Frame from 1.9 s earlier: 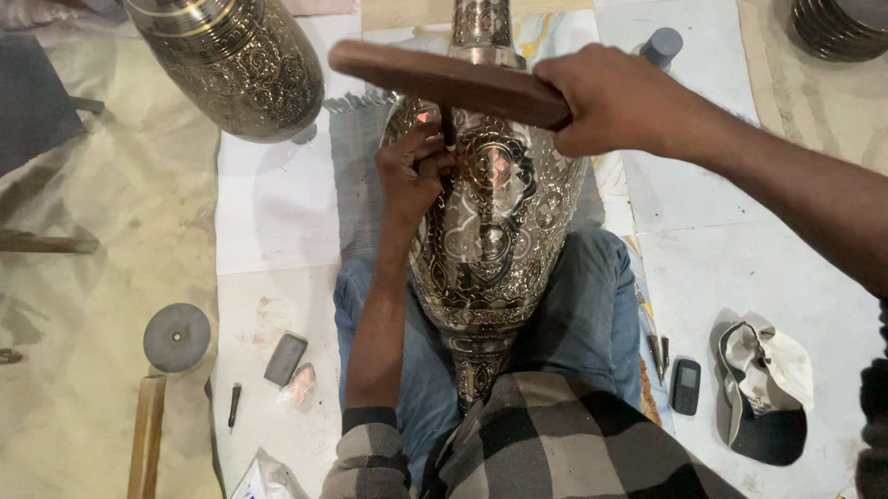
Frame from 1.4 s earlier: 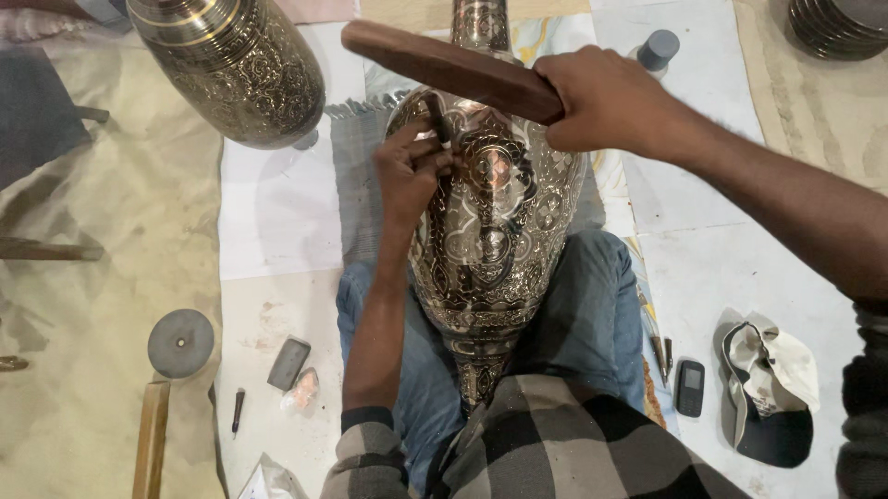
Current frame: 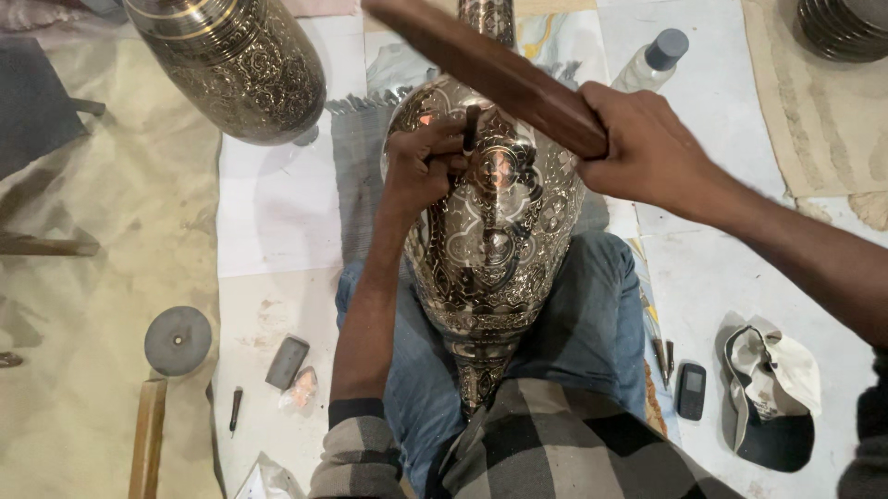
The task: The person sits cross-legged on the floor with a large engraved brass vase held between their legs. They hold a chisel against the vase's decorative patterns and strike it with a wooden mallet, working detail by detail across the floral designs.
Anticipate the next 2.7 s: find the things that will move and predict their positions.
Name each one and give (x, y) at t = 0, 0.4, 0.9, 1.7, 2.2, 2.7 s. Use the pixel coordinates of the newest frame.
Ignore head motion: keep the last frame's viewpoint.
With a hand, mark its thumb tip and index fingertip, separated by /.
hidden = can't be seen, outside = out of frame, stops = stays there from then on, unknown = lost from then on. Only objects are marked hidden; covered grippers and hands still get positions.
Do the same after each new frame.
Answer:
wooden mallet stick: (493, 72) (506, 68) (491, 100) (503, 96) (543, 68) (508, 77)
small dark chisel: (470, 130) (471, 130) (472, 136) (478, 132) (480, 128) (489, 126)
right hand: (583, 166)/(587, 132) (581, 166)/(589, 133) (582, 180)/(583, 143) (597, 183)/(597, 145) (582, 166)/(588, 131) (584, 164)/(583, 130)

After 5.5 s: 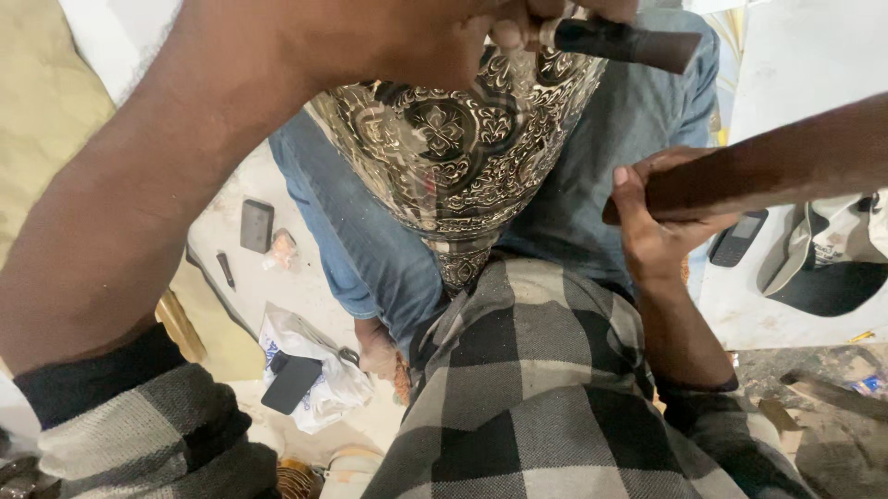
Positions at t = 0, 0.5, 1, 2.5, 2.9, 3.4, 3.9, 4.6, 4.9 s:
wooden mallet stick: (777, 164) (713, 87) (707, 85) (839, 142) (838, 123) (831, 121) (708, 19) outside outside
small dark chisel: hidden (606, 27) (620, 7) (624, 17) (619, 20) (612, 24) outside outside outside
right hand: (622, 159)/(659, 148) (624, 180)/(644, 173) (609, 172)/(634, 164) (659, 133)/(699, 132) (652, 130)/(688, 120) (641, 139)/(657, 144) (602, 155)/(630, 137) (686, 117)/(726, 113) (628, 138)/(654, 121)

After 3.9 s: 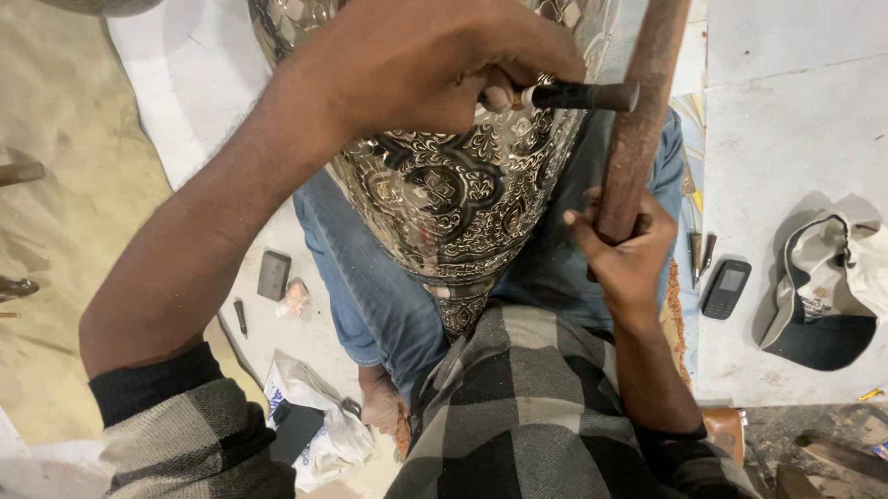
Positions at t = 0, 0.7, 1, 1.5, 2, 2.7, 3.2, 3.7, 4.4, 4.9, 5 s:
wooden mallet stick: (641, 118) (778, 197) (648, 104) (801, 110) (671, 72) (774, 92) (760, 119) (644, 80) (784, 118) (757, 122) (643, 61)
small dark chisel: (572, 96) (565, 90) (574, 73) (571, 70) (578, 68) (574, 73) (570, 77) (571, 73) (571, 53) (562, 47) (562, 32)
left hand: (483, 70)/(570, 64) (468, 79)/(559, 61) (481, 53)/(570, 45) (504, 57)/(574, 37) (474, 49)/(560, 38) (471, 46)/(569, 38) (467, 57)/(568, 39) (464, 64)/(569, 34) (461, 50)/(564, 15) (448, 58)/(558, 6) (458, 42)/outside
right hand: (572, 216)/(593, 203) (624, 189)/(652, 186) (592, 204)/(610, 190) (637, 166)/(667, 172) (629, 164)/(657, 157) (624, 164)/(643, 173) (616, 165)/(626, 172) (595, 180)/(613, 176) (626, 170)/(654, 154) (613, 162)/(640, 153) (602, 167)/(624, 154)

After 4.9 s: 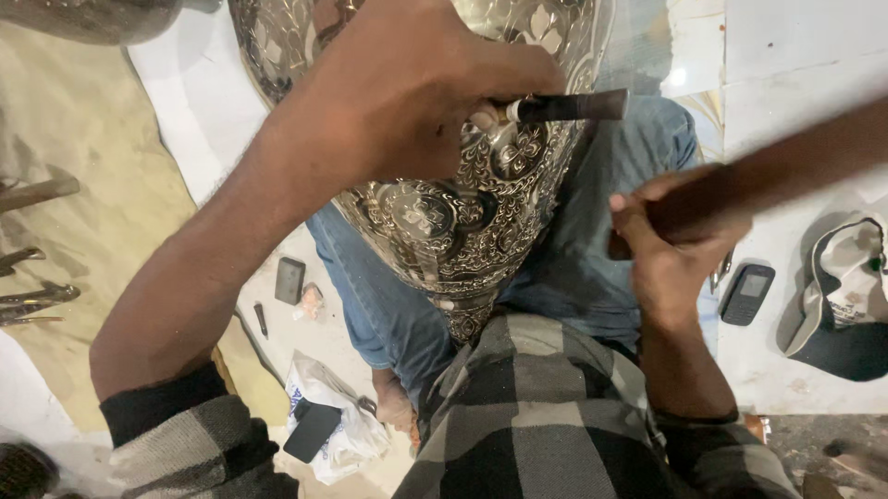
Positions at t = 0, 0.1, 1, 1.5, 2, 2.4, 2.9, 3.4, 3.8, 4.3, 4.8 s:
wooden mallet stick: (770, 169) (652, 99) (796, 76) (774, 126) (746, 84) (731, 83) (768, 158) (678, 114) (643, 117) (772, 84) (799, 60)
small dark chisel: (559, 108) (558, 97) (580, 74) (571, 88) (570, 91) (570, 93) (569, 96) (454, 23) (473, 50) (492, 45) (490, 35)
left hand: (447, 116)/(553, 72) (455, 103)/(560, 60) (464, 67)/(558, 45) (451, 75)/(546, 58) (453, 79)/(550, 58) (449, 77)/(547, 64) (453, 75)/(554, 60) (450, 58)/(459, 16) (413, 55)/(448, 37) (421, 56)/(460, 53) (414, 53)/(463, 20)
right hand: (620, 201)/(647, 195) (610, 203)/(632, 192) (657, 152)/(673, 162) (645, 168)/(664, 184) (635, 171)/(650, 172) (630, 172)/(653, 172) (631, 167)/(655, 168) (593, 206)/(614, 199) (611, 202)/(643, 190) (692, 132)/(724, 119) (678, 85)/(694, 69)

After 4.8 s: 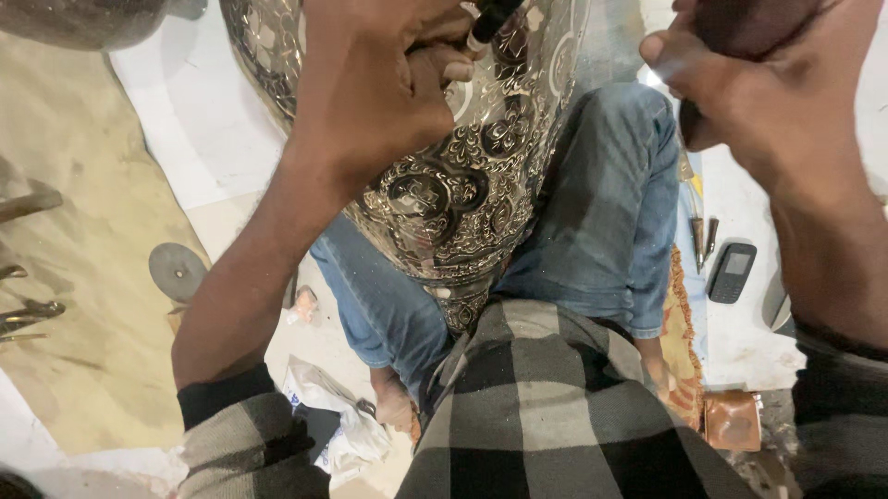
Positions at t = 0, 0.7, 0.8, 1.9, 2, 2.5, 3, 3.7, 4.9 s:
wooden mallet stick: (749, 28) (663, 38) (717, 34) (707, 6) (729, 2) (685, 1) outside (589, 206) (617, 256)
small dark chisel: (493, 19) (500, 10) (505, 9) outside outside outside outside (363, 61) (368, 166)
left hand: (427, 37)/(470, 7) (425, 22)/(473, 7) (423, 21)/(475, 1) (446, 10)/outside (441, 13)/outside (442, 21)/outside (428, 28)/outside (330, 86)/(347, 60) (308, 105)/(342, 133)
right hand: (653, 56)/(666, 41) (612, 92)/(636, 65) (630, 74)/(660, 49) (653, 59)/(669, 46) (647, 57)/(667, 49) (637, 54)/(659, 43) (631, 53)/(657, 56) (542, 269)/(566, 242) (469, 224)/(493, 216)

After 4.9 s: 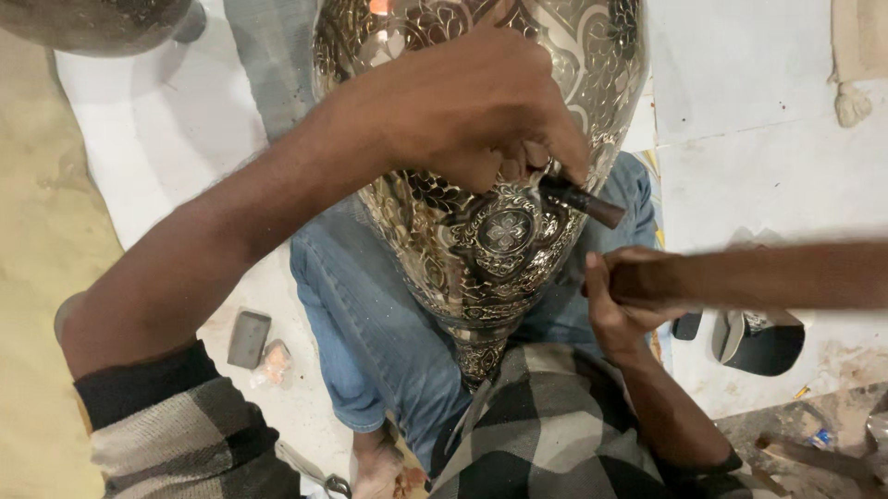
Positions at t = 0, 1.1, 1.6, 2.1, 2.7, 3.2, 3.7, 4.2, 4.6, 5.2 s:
wooden mallet stick: (763, 277) (749, 148) (692, 111) (810, 179) (816, 191) (799, 199) (686, 106) (638, 189) (792, 171) (758, 231)
small dark chisel: (577, 200) (591, 139) (588, 144) (595, 141) (597, 148) (597, 149) (592, 147) (603, 128) (607, 158) (602, 181)
left hand: (511, 146)/(560, 171) (514, 120)/(583, 121) (513, 123)/(594, 116) (519, 114)/(603, 114) (508, 107)/(596, 127) (517, 106)/(602, 121) (520, 104)/(602, 116) (516, 112)/(598, 100) (520, 133)/(607, 132) (507, 139)/(596, 160)
right hand: (597, 258)/(623, 250) (625, 245)/(646, 228) (664, 204)/(679, 222) (656, 199)/(695, 186) (654, 200)/(700, 188) (643, 220)/(662, 207) (625, 227)/(644, 209) (594, 277)/(612, 263) (649, 248)/(667, 253) (647, 272)/(670, 267)

